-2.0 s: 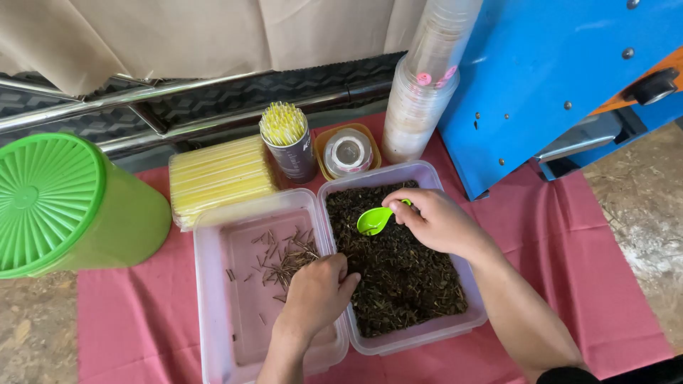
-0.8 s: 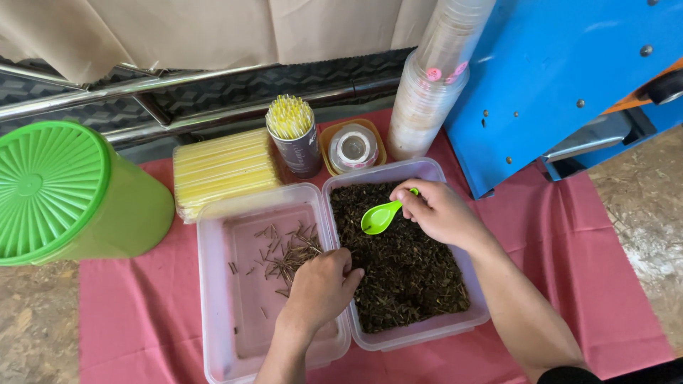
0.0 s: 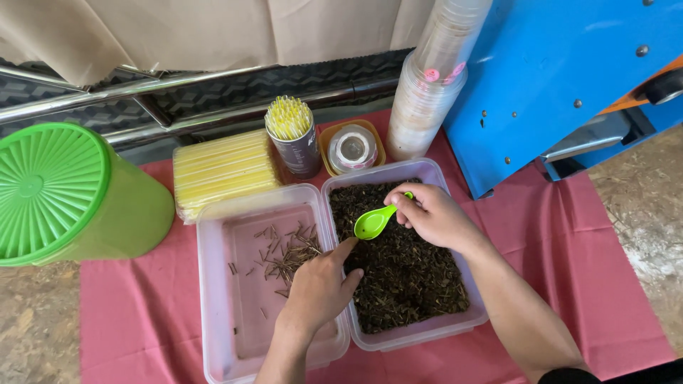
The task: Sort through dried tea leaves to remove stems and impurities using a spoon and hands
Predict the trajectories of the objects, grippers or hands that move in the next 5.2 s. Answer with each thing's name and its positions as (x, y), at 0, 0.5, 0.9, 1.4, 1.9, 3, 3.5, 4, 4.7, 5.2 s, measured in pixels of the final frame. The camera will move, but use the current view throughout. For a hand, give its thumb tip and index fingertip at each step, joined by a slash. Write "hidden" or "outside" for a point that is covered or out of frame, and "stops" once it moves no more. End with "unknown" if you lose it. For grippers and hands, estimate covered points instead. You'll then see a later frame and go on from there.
green plastic spoon: (378, 220) (381, 223) (380, 222) (378, 225) (375, 229) (383, 200) (388, 210) (386, 222) (386, 215) (382, 265)
left hand: (357, 270)/(355, 240) (357, 271)/(353, 242) (360, 274)/(350, 225) (357, 263)/(347, 244) (353, 248)/(344, 259) (303, 268)/(291, 282) (304, 270)/(291, 284) (302, 269)/(287, 283) (355, 288)/(338, 282) (355, 287)/(337, 284)
right hand: (394, 198)/(386, 207) (393, 200)/(389, 212) (396, 196)/(388, 206) (398, 196)/(390, 208) (396, 202)/(387, 213) (397, 210)/(383, 195) (402, 210)/(389, 203) (397, 216)/(389, 215) (402, 216)/(387, 208) (397, 262)/(384, 258)

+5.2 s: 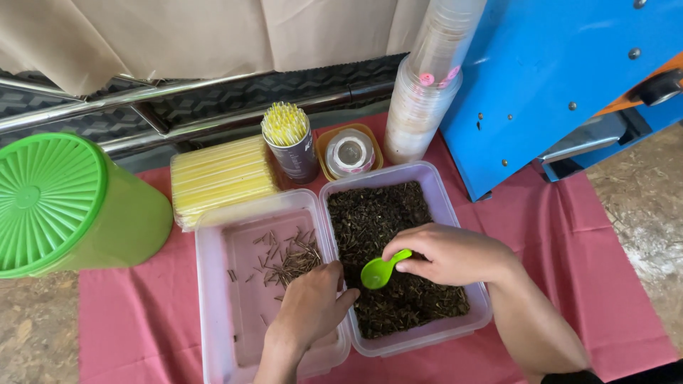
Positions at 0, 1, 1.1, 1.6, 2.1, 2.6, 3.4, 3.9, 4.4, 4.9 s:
green plastic spoon: (381, 270) (408, 228) (415, 227) (421, 276) (426, 272) (405, 239) (398, 249) (440, 256) (413, 252) (417, 217)
right hand: (396, 267)/(384, 262) (419, 217)/(417, 216) (425, 214)/(425, 218) (402, 253)/(420, 260) (413, 248)/(425, 256) (404, 212)/(413, 224) (394, 228)/(405, 237) (426, 230)/(446, 236) (411, 227)/(413, 233) (433, 205)/(433, 208)

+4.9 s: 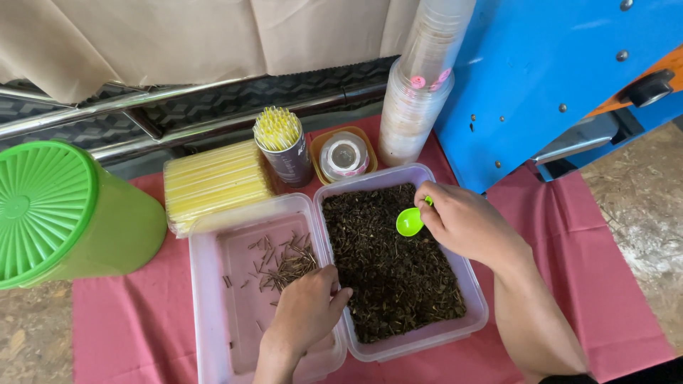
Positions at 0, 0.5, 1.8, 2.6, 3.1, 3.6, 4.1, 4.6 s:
green plastic spoon: (411, 220) (409, 225) (404, 205) (392, 204) (391, 205) (375, 240) (367, 255) (368, 254)
thin brown tea stem: hidden hidden hidden hidden (372, 214) (354, 253) (349, 264) (348, 265)
left hand: (347, 291)/(330, 295) (347, 290)/(331, 295) (346, 289)/(331, 294) (346, 290)/(332, 293) (347, 289)/(332, 294) (349, 263)/(343, 265) (346, 265)/(332, 288) (347, 267)/(332, 291)
right hand: (427, 207)/(427, 211) (421, 207)/(418, 212) (419, 191)/(414, 194) (411, 188)/(405, 192) (411, 186)/(406, 191) (396, 221)/(391, 224) (386, 238)/(381, 238) (388, 239)/(381, 238)

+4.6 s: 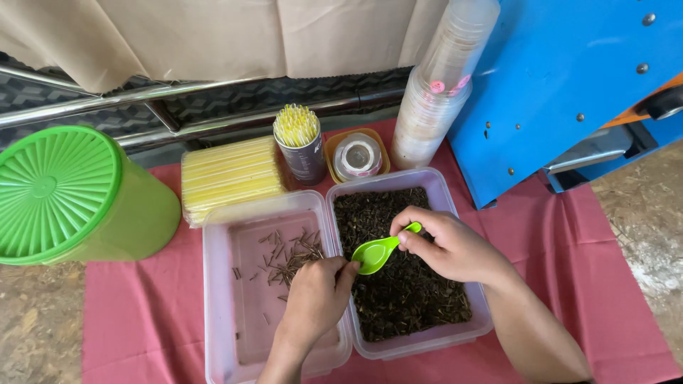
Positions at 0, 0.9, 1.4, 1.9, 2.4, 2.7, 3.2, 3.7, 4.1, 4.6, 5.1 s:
green plastic spoon: (379, 253) (407, 220) (407, 210) (415, 209) (392, 197) (388, 205) (394, 217) (410, 205) (407, 200) (390, 204) (395, 212)
thin brown tea stem: (357, 263) (358, 258) (343, 266) hidden hidden hidden hidden hidden hidden hidden hidden
left hand: (357, 265)/(340, 288) (355, 264)/(354, 274) (338, 273)/(341, 271) (304, 274)/(295, 267) (361, 287)/(346, 273) stops
right hand: (399, 238)/(392, 237) (426, 214)/(422, 212) (428, 215)/(416, 206) (430, 207)/(425, 201) (413, 206)/(398, 193) (408, 210)/(394, 199) (412, 216)/(401, 209) (423, 203)/(415, 196) (422, 202)/(414, 193) (405, 208)/(395, 199) (409, 205)/(403, 204)

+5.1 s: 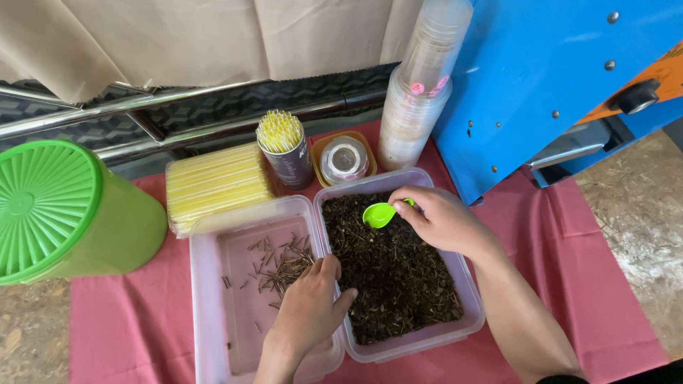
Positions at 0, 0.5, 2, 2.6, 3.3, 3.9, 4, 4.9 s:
green plastic spoon: (382, 213) (415, 219) (403, 210) (400, 214) (378, 245) (385, 226) (398, 216) (387, 227)
thin brown tea stem: hidden hidden hidden (384, 227) (359, 262) hidden hidden hidden
left hand: (352, 291)/(336, 281) (352, 290)/(338, 282) (352, 290)/(336, 281) (351, 289)/(335, 282) (355, 272)/(345, 275) (349, 274)/(340, 288) (346, 279)/(348, 283) (345, 283)/(341, 288)
right hand: (396, 206)/(390, 205) (426, 203)/(425, 210) (413, 197)/(413, 201) (411, 193)/(409, 204) (398, 220)/(389, 227) (402, 213)/(399, 215) (413, 205)/(409, 206) (401, 217)/(393, 214)

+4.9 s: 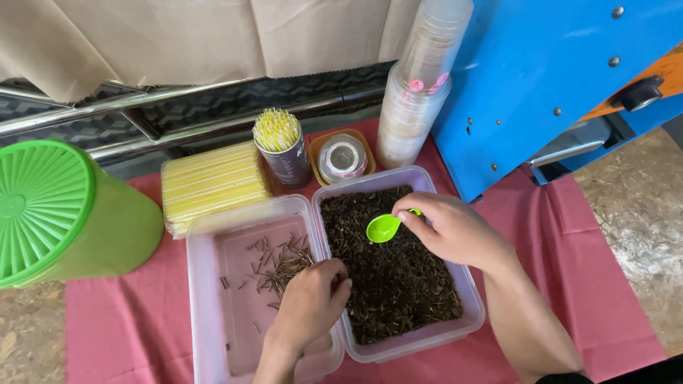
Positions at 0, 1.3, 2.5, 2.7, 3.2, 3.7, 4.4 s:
green plastic spoon: (386, 226) (388, 195) (378, 210) (378, 211) (382, 211) (381, 212) (356, 256)
left hand: (344, 283)/(340, 288) (330, 276)/(329, 277) (327, 285)/(322, 281) (335, 291)/(333, 272) (335, 291)/(333, 272) (331, 285)/(330, 273) (331, 270)/(322, 288)
right hand: (401, 216)/(393, 213) (406, 202)/(396, 192) (396, 207)/(384, 201) (395, 206)/(384, 202) (402, 194)/(392, 200) (406, 194)/(394, 201) (377, 246)/(366, 244)

